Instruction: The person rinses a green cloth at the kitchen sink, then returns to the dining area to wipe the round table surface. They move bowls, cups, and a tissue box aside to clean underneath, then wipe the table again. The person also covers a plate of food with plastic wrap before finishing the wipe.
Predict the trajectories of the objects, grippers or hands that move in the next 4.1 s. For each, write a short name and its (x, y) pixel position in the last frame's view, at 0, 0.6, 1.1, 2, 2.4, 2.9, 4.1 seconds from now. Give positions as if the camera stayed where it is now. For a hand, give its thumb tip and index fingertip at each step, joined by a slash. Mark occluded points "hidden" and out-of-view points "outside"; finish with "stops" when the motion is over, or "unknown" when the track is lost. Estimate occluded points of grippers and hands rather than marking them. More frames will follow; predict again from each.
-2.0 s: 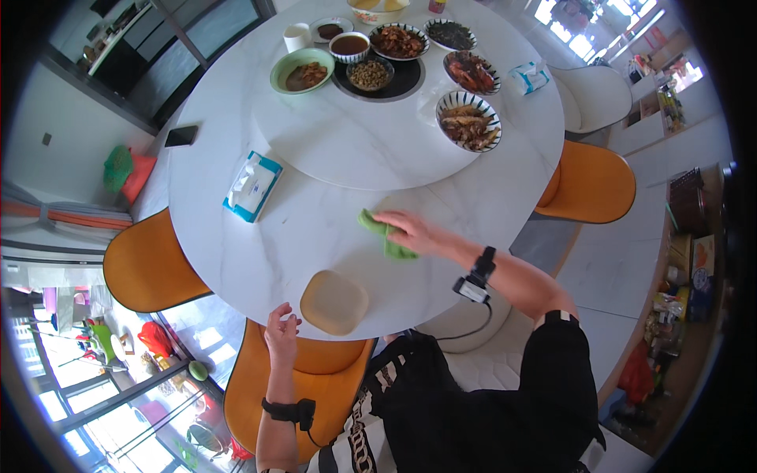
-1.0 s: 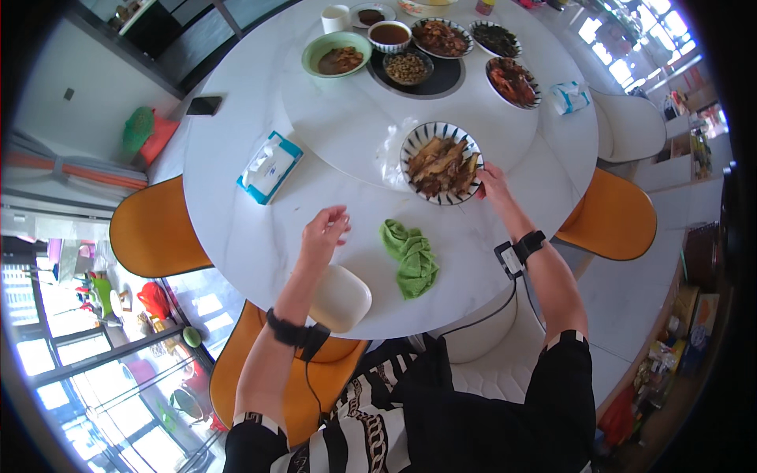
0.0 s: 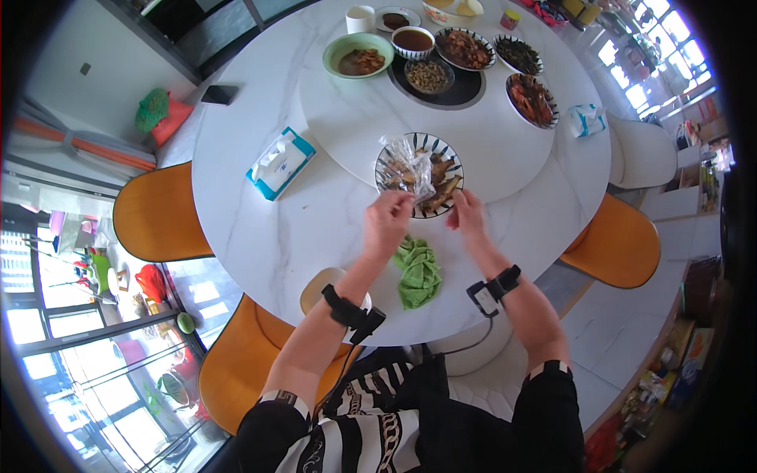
clear plastic wrap: (408, 168) (404, 160) (413, 170) (429, 193) (424, 185) (418, 172) (415, 179)
left hand: (409, 199)/(408, 194) (385, 198)/(386, 208) (394, 189)/(404, 200) (389, 219)/(389, 216) (375, 210)/(370, 207) (377, 179)/(375, 179) (365, 169)/(359, 173)
right hand: (454, 193)/(448, 199) (417, 142)/(414, 147) (441, 165)/(434, 166) (478, 193)/(473, 194) (474, 178)/(470, 178) (458, 158)/(459, 161) (441, 144)/(448, 141)

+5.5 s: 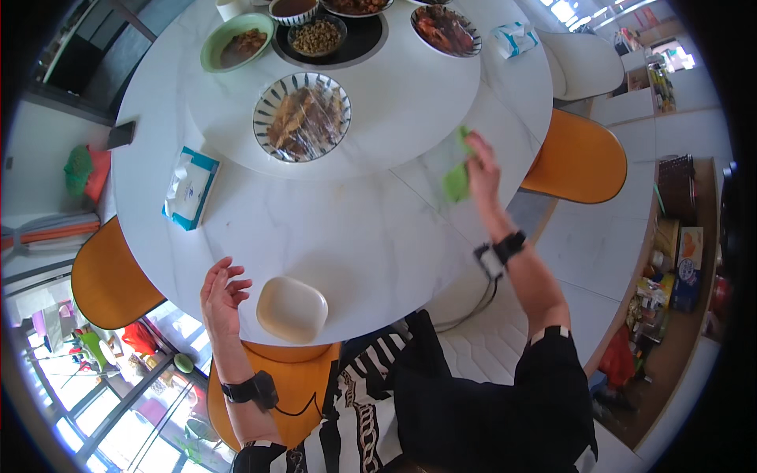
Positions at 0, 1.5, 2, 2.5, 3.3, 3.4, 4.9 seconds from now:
green cloth: (459, 171) (377, 191) (427, 185) (462, 189) (401, 186) (396, 181) (236, 209)
beige square dish: (292, 310) (292, 310) (292, 310) (292, 310) (245, 331) (246, 334) (221, 365)
left hand: (221, 271)/(227, 259) (238, 279)/(245, 273) (221, 316)/(231, 319) (244, 325)/(255, 328) (245, 341)/(250, 339) (245, 343)/(250, 341) (241, 371)/(246, 366)
right hand: (472, 158)/(467, 138) (402, 201)/(385, 189) (413, 221)/(425, 189) (448, 220)/(463, 190) (385, 215)/(393, 186) (379, 211)/(389, 182) (243, 239)/(237, 207)

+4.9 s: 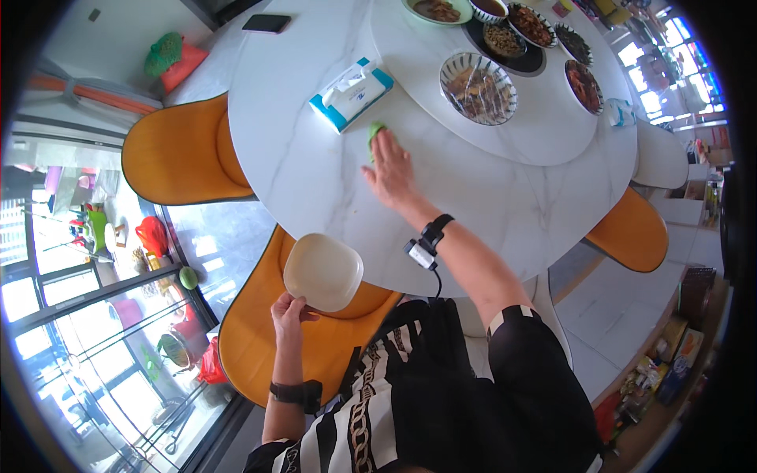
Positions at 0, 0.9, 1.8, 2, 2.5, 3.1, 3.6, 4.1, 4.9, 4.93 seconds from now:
green cloth: (376, 138) (336, 142) (363, 181) (339, 148) (331, 152) (371, 202) (347, 141) (351, 222) (458, 160) (452, 155)
beige square dish: (323, 272) (306, 287) (298, 244) (298, 256) (284, 260) (293, 204) (279, 217) (297, 195) (319, 157) (319, 157)
left hand: (300, 297)/(308, 294) (292, 312)/(298, 308) (282, 275)/(290, 270) (284, 285)/(294, 280) (275, 287)/(283, 283) (280, 232)/(282, 235) (269, 248)/(272, 249) (281, 223)/(288, 225) (307, 236)/(316, 235) (311, 242)/(319, 241)
right hand: (369, 168)/(380, 136) (355, 156)/(336, 142) (377, 181)/(360, 174) (354, 157)/(338, 148) (350, 161)/(337, 158) (384, 211)/(374, 209) (352, 158)/(342, 143) (362, 226)/(359, 229) (464, 178)/(463, 158) (458, 173)/(459, 152)

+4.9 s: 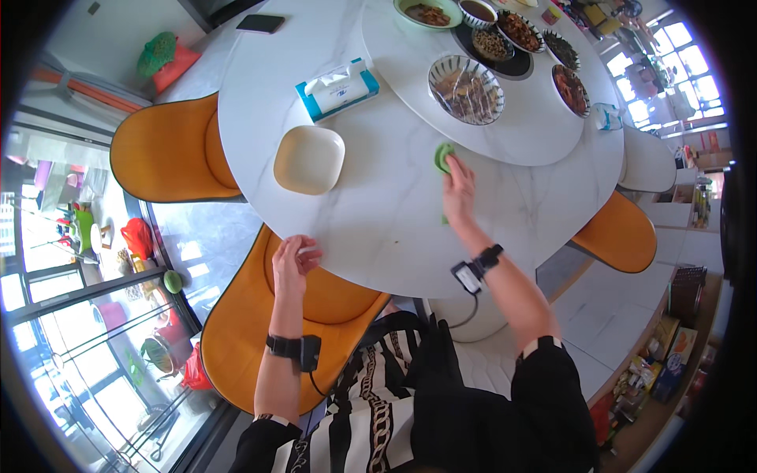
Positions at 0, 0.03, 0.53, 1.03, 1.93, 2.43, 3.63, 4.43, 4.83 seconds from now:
green cloth: (445, 161) (439, 156) (394, 174) (391, 208) (329, 199) (360, 222) (392, 215) (313, 246) (364, 238)
beige square dish: (309, 160) (309, 160) (309, 160) (309, 160) (309, 160) (309, 160) (292, 162) (312, 280) (326, 293)
left hand: (293, 234)/(301, 234) (296, 241)/(305, 241) (320, 269)/(328, 273) (354, 277)/(373, 282) (342, 276)/(362, 278) (346, 277)/(365, 279) (278, 187)/(283, 196) (294, 294)/(291, 300) (302, 304)/(298, 311)
right hand: (452, 179)/(450, 159) (445, 174)/(446, 153) (411, 181)/(395, 172) (392, 238)/(388, 213) (345, 212)/(328, 201) (364, 214)/(350, 216) (410, 211)/(392, 210) (331, 262)/(316, 250) (373, 236)/(364, 217)

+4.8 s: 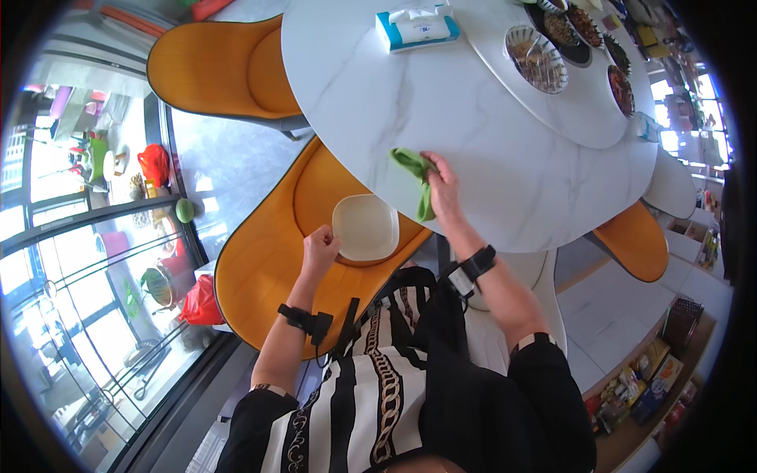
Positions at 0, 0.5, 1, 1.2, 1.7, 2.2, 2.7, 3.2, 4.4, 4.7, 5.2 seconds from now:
green cloth: (416, 175) (397, 144) (515, 162) (564, 184) (502, 151) (531, 147) (527, 177) (437, 166) (388, 137) (389, 138) (344, 237)
beige square dish: (365, 227) (351, 237) (363, 175) (393, 152) (421, 110) stops
left hand: (335, 237)/(329, 244) (323, 252)/(325, 255) (325, 194)/(330, 200) (360, 173)/(363, 180) (375, 152)/(377, 158) (359, 213)/(364, 216) (337, 240)/(342, 240) (244, 298)/(250, 292) (181, 269)/(187, 264) (170, 268)/(178, 264) (178, 246)/(186, 243)
right hand: (426, 175)/(421, 154) (401, 177)/(403, 148) (516, 189)/(521, 168) (561, 195)/(571, 182) (506, 180)/(508, 159) (534, 169)/(534, 153) (522, 201)/(527, 182) (432, 192)/(436, 171) (385, 156)/(386, 136) (390, 156)/(386, 136) (348, 236)/(351, 219)

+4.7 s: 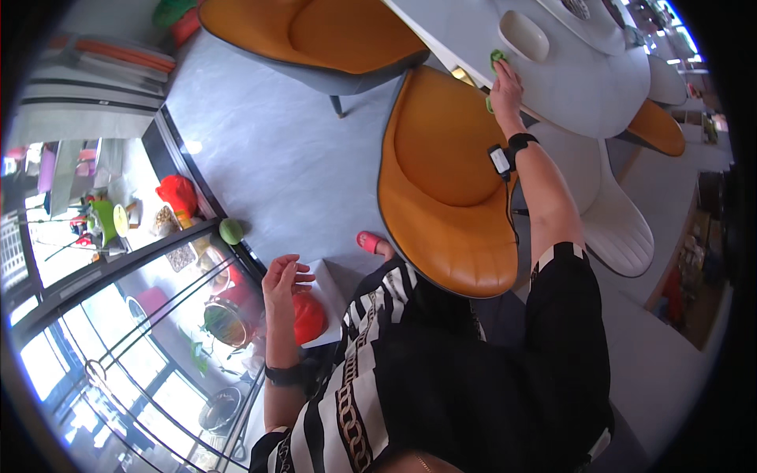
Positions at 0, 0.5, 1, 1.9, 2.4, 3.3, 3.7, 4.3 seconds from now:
green cloth: (497, 63) (496, 152) (470, 261) (177, 74) (178, 15) outside outside outside
left hand: (291, 262)/(297, 256) (300, 225)/(307, 220) (292, 172)/(301, 172) (141, 100)/(148, 99) (129, 61)/(136, 57) outside outside outside
right hand: (500, 78)/(495, 61) (502, 148)/(496, 135) (475, 252)/(463, 232) (171, 72)/(176, 67) (174, 13)/(180, 9) outside outside outside

